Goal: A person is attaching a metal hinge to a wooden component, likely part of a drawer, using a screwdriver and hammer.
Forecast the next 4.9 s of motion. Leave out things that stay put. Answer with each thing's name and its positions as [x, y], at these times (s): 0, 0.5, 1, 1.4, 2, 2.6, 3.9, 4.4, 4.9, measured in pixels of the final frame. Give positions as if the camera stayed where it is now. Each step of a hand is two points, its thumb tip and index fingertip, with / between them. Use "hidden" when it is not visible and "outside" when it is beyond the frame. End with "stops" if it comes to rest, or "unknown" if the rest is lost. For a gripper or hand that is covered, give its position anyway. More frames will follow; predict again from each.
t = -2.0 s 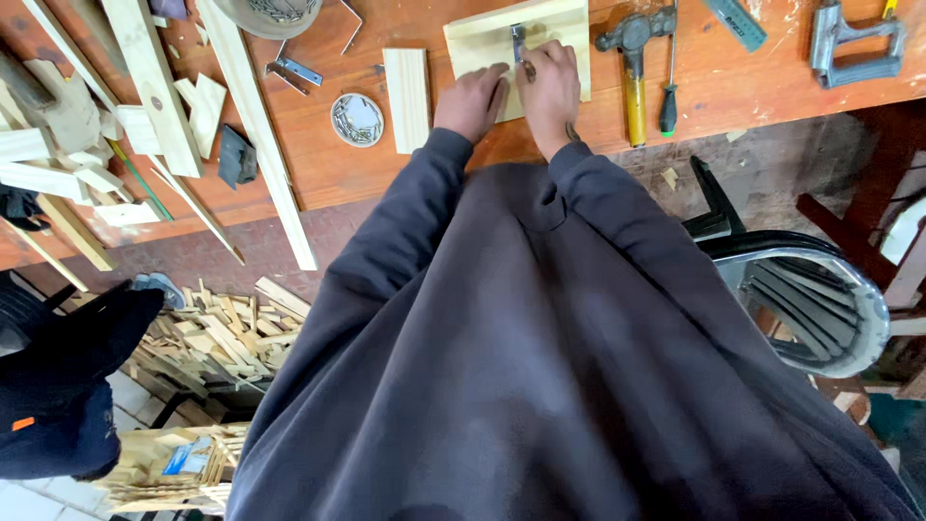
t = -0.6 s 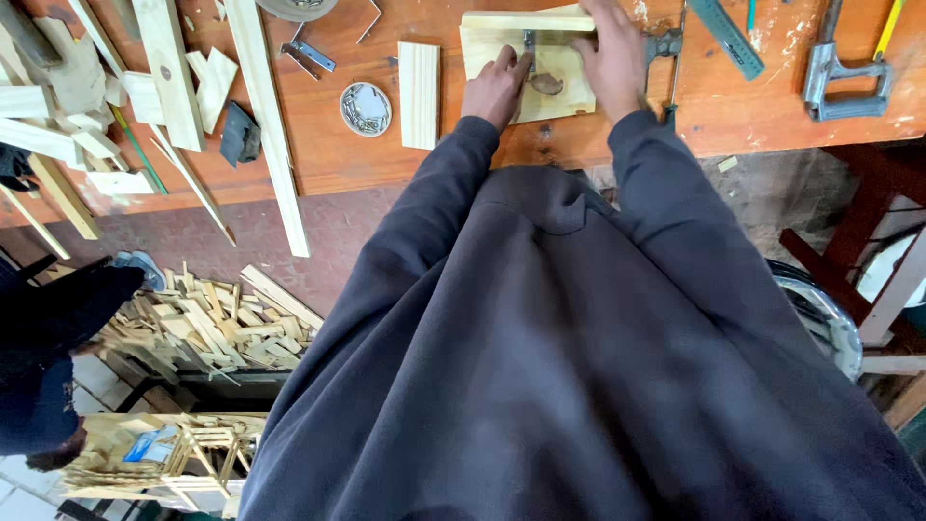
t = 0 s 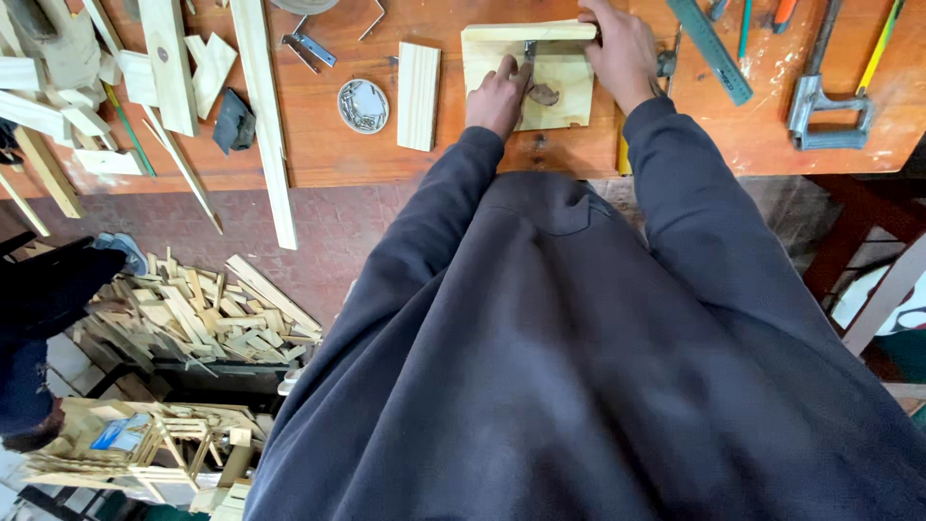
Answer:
wooden board assembly with metal hinge: [530, 74] [528, 71] [530, 75] [528, 73] [535, 72] [534, 69] [543, 89] [537, 86] [552, 78]
left hand: [520, 86]/[525, 66] [524, 87]/[526, 71] [517, 80]/[529, 70] [520, 83]/[529, 61] [532, 76]/[530, 66] [527, 76]/[530, 66] [521, 107]/[537, 76] [511, 101]/[529, 73] [528, 92]/[542, 66]
right hand: [594, 40]/[580, 3] [583, 36]/[580, 1] [581, 26]/[579, 12] [577, 28]/[582, 12] [579, 71]/[595, 61] [547, 84]/[549, 83] [362, 133]/[363, 137] [365, 117]/[359, 121] [382, 108]/[377, 114]

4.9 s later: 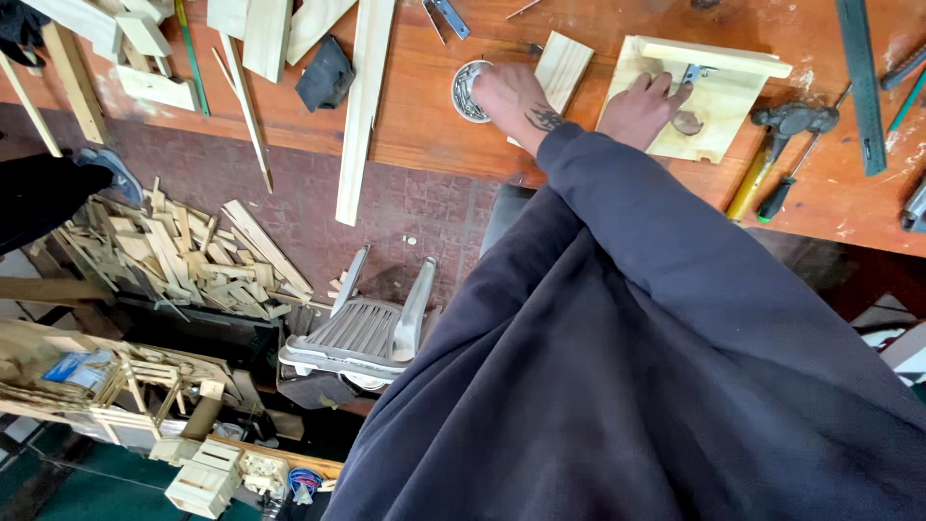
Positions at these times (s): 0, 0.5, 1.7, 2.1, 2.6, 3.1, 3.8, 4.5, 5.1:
wooden board assembly with metal hinge: [690, 97] [697, 88] [689, 77] [693, 78] [688, 78] [688, 81] [680, 83] stops
screwdriver with black and green handle: [796, 166] [796, 166] [796, 166] [796, 166] [796, 166] [800, 162] [780, 127] [753, 112] [759, 113]
small metal screw: hidden hidden [705, 60] [703, 60] [697, 61] [688, 60] stops
left hand: [657, 106]/[684, 82] [673, 101]/[667, 94] [684, 83]/[682, 70] [689, 71]/[691, 63] [687, 71]/[686, 64] [686, 68]/[682, 60] stops
right hand: [502, 89]/[494, 95] [645, 111]/[653, 112] [710, 64]/[702, 68] [714, 63]/[702, 83] [710, 64]/[702, 72] [792, 180]/[810, 186] [793, 150]/[825, 131] [766, 126]/[787, 114] [772, 126]/[798, 115]

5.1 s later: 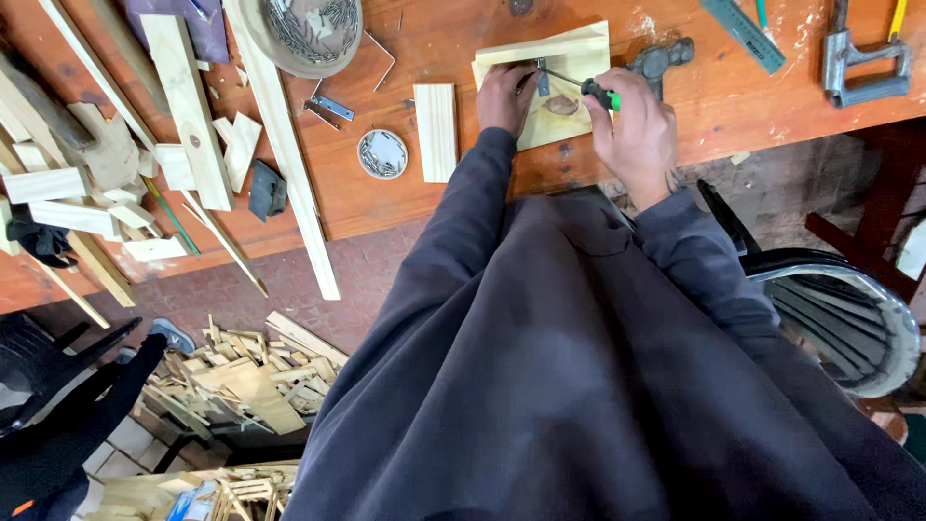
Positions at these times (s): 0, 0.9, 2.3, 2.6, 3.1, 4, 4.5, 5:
screwdriver with black and green handle: [584, 87] [582, 82] [571, 58] [563, 60] [568, 65] [559, 62] [565, 62] [571, 61]
right hand: [589, 96]/[603, 78] [578, 86]/[602, 78] [618, 79]/[589, 67] [561, 57]/[607, 73] [584, 64]/[607, 70] [593, 87]/[581, 80] [591, 76]/[582, 86] [617, 77]/[609, 86]

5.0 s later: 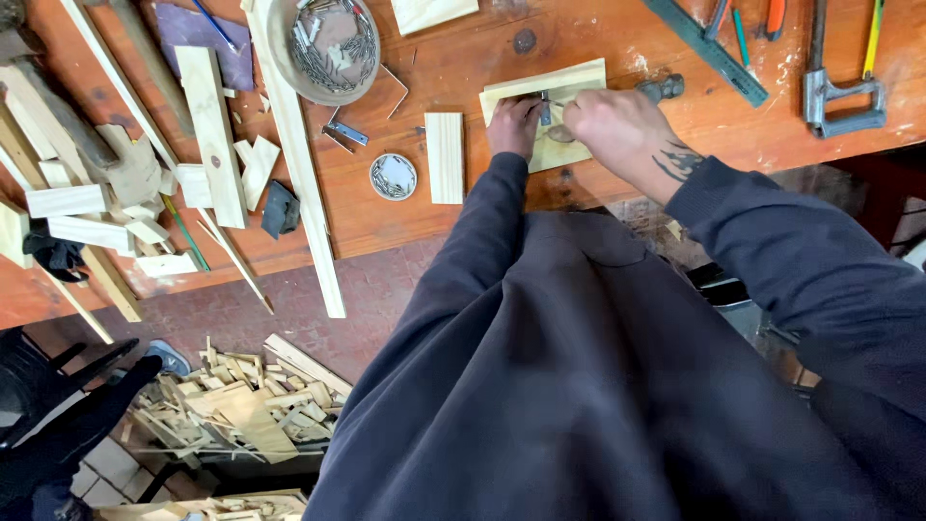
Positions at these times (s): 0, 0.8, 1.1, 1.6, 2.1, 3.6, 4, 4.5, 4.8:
screwdriver with black and green handle: [558, 104] [560, 94] [563, 92] [564, 78] [557, 96] [555, 94] [553, 93] stops
right hand: [601, 119]/[593, 127] [587, 94]/[591, 97] [564, 101]/[586, 68] [588, 72]/[596, 76] [578, 114]/[585, 114] [592, 102]/[583, 110] [580, 107]/[578, 117] [561, 116]/[595, 113] [547, 128]/[581, 108]

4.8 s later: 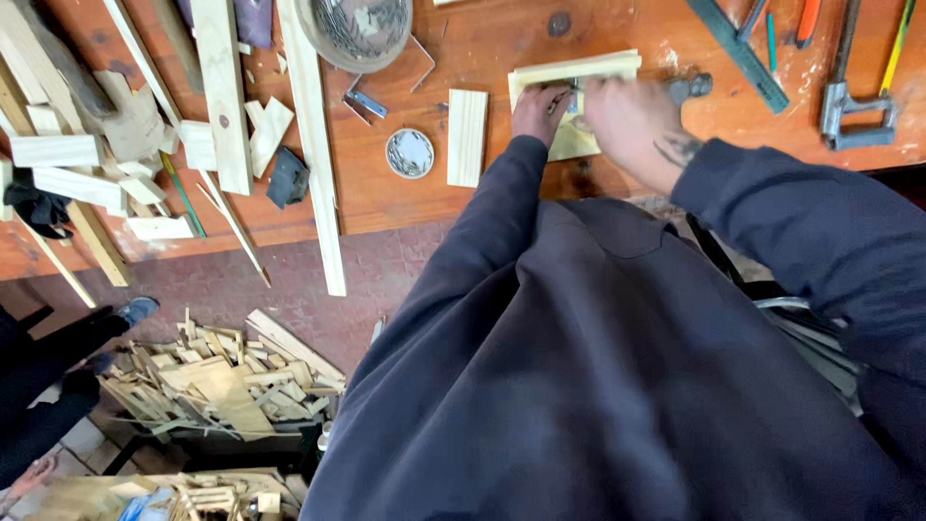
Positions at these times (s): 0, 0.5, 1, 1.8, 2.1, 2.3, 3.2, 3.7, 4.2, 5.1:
screwdriver with black and green handle: [580, 88] [600, 96] [595, 97] [592, 98] [603, 89] [606, 88] [591, 90] [582, 87] [584, 93] [587, 104]
left hand: [572, 96]/[568, 88] [571, 100]/[561, 102] [567, 102]/[557, 104] [565, 106]/[556, 108] [567, 101]/[560, 101] stops
right hand: [577, 124]/[615, 107] [637, 109]/[640, 131] [643, 93]/[639, 113] [639, 100]/[638, 118] [617, 95]/[642, 122] [655, 102]/[640, 103] [611, 102]/[620, 90] [628, 90]/[616, 117] [622, 102]/[619, 92] [615, 124]/[609, 141]

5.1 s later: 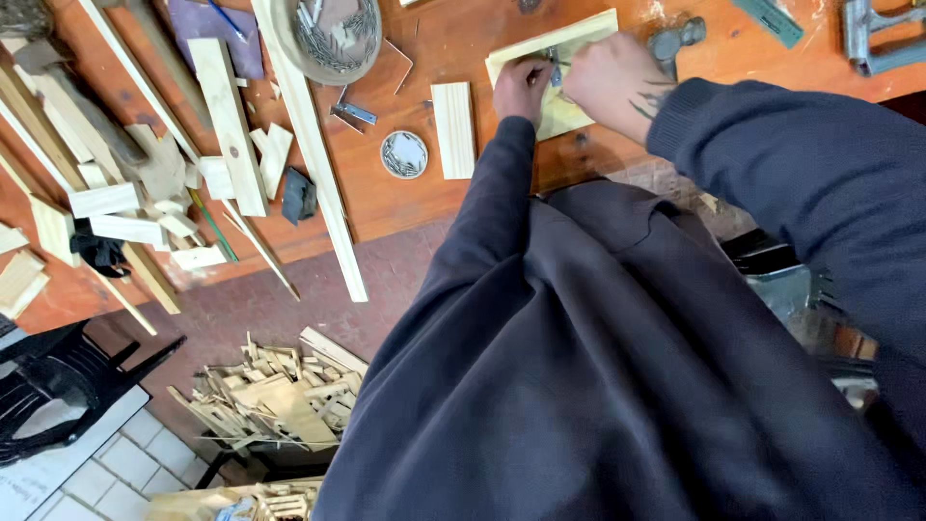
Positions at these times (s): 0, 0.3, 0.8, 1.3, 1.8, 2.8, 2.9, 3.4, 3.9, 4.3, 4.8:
screwdriver with black and green handle: [566, 62] [569, 45] [567, 46] [564, 47] [566, 52] [575, 49] [562, 47] [589, 35] [559, 44] [671, 93] [711, 70]
left hand: [551, 64]/[550, 68] [556, 62]/[554, 64] [554, 63]/[554, 65] [556, 60]/[553, 63] [555, 60]/[553, 64] [556, 59]/[554, 63] [554, 61]/[552, 64] [553, 57]/[549, 58] [548, 60]/[547, 62] [517, 77]/[501, 64] [510, 76]/[464, 67]
right hand: [599, 77]/[595, 97] [628, 32]/[623, 59] [576, 70]/[602, 73] [593, 47]/[607, 54] [581, 60]/[613, 79] [614, 52]/[621, 65] [604, 34]/[613, 50] [598, 34]/[629, 50] [575, 63]/[603, 77] [680, 95]/[691, 110] [706, 91]/[729, 67]

